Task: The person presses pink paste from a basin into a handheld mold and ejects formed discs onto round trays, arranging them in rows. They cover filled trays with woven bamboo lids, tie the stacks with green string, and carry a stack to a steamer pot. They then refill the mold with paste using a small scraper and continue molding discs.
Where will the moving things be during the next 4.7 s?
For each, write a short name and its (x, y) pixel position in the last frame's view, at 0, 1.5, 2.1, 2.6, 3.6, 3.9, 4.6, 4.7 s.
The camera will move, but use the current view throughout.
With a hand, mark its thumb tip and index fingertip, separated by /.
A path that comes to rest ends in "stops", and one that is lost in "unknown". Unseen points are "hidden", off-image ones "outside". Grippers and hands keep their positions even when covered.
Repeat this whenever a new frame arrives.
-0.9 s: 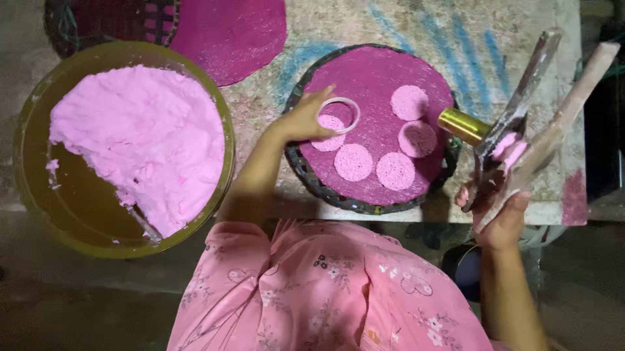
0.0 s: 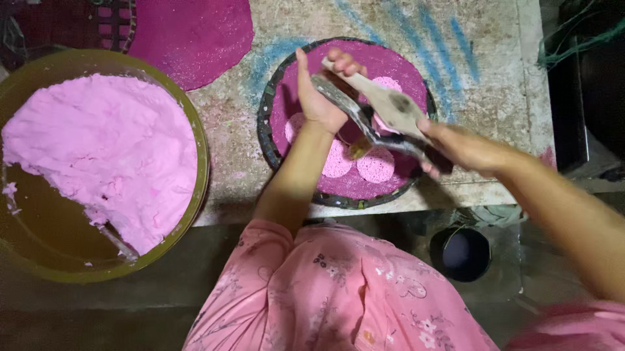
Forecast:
wooden mold press with brass cylinder: (381, 117) (368, 96) (380, 88) (445, 121) (303, 220) (254, 242) (64, 162) (56, 164)
thin white plastic ring: hidden (353, 124) (353, 124) (348, 125) (313, 64) stops
left hand: (295, 48)/(333, 58) (291, 42)/(312, 57) (340, 91)/(347, 89) (345, 142)/(350, 91) (299, 231)/(310, 211) (240, 233)/(252, 211) (105, 166)/(114, 161) (90, 167)/(91, 162)
right hand: (422, 121)/(418, 159) (394, 102)/(403, 119) (412, 101)/(417, 124) (462, 152)/(431, 158) (358, 216)/(358, 162) (284, 229)/(286, 199) (132, 134)/(112, 101) (140, 186)/(133, 165)

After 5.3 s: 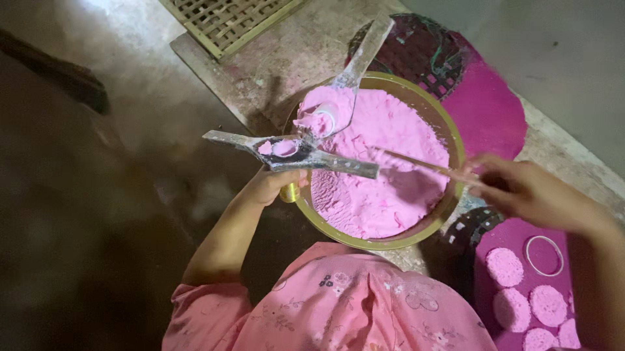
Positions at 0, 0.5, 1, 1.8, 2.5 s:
wooden mold press with brass cylinder: (293, 148) (320, 147) (314, 131) (364, 177) (346, 147)
small metal scraper: (430, 167) (453, 137) (475, 133) (478, 118) (431, 117)
left hand: (302, 174)/(306, 165) (329, 173)/(332, 165) (329, 160)/(330, 146) (366, 197)/(375, 168) (355, 170)/(352, 135)
right hand: (473, 191)/(464, 178) (450, 157)/(441, 126) (482, 154)/(473, 129) (503, 127)/(481, 108) (465, 129)/(445, 111)

